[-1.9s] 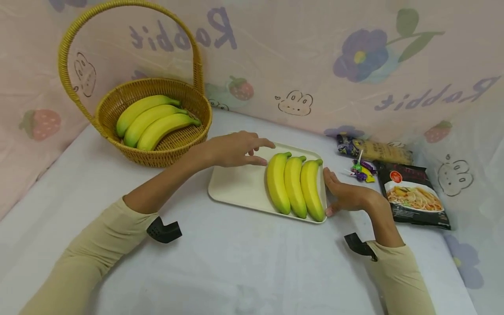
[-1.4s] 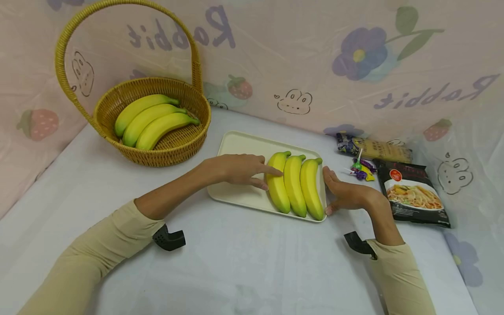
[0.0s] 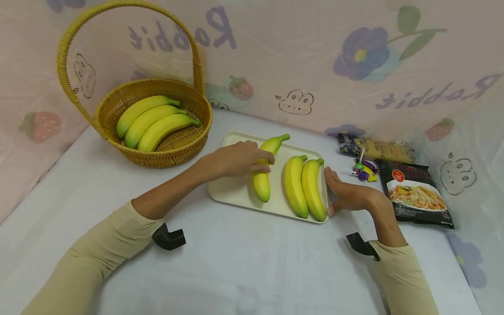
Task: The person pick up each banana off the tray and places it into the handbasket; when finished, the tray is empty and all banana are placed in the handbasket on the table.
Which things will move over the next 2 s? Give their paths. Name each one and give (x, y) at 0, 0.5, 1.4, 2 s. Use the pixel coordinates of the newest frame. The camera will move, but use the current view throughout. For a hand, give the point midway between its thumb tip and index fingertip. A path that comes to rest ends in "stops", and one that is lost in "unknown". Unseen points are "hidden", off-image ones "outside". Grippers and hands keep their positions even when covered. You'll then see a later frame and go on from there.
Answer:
yellow banana: (262, 165) (253, 148) (196, 95) (159, 84)
left hand: (273, 169) (264, 154) (207, 91) (161, 77)

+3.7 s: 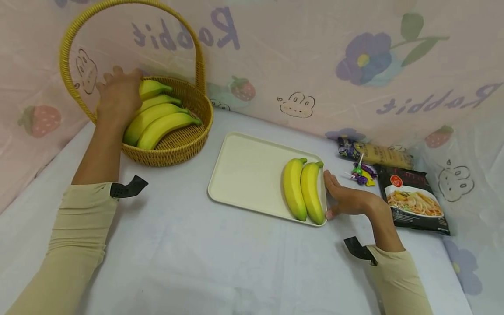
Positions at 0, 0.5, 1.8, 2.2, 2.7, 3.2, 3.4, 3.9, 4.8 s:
yellow banana: (292, 188) (292, 188) (292, 188) (292, 188) (292, 188) (291, 187) (287, 185) (280, 182) (272, 163)
left hand: (134, 84) (148, 82) (248, 98) (282, 140) (295, 183) (293, 192) (290, 190) (284, 187) (277, 162)

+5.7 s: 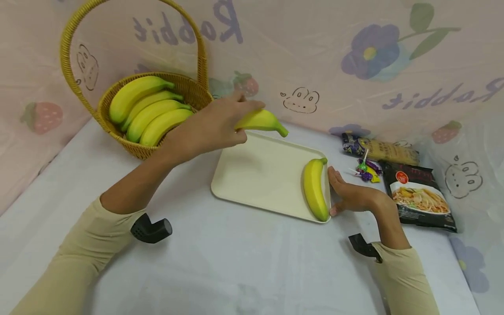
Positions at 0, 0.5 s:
yellow banana: (247, 119) (205, 85)
left hand: (255, 119) (218, 83)

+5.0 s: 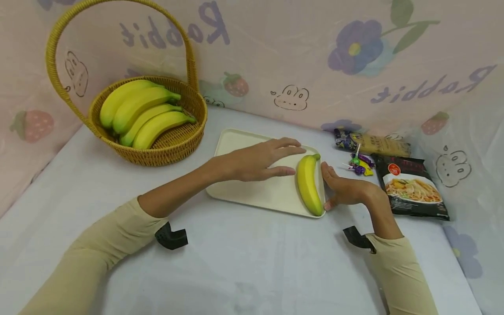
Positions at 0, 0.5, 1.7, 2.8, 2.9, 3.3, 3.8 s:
yellow banana: (306, 185) (306, 185) (304, 178) (302, 155) (295, 145) (279, 127) (257, 106)
left hand: (302, 162) (306, 190) (308, 200) (296, 153) (294, 143) (288, 128) (266, 101)

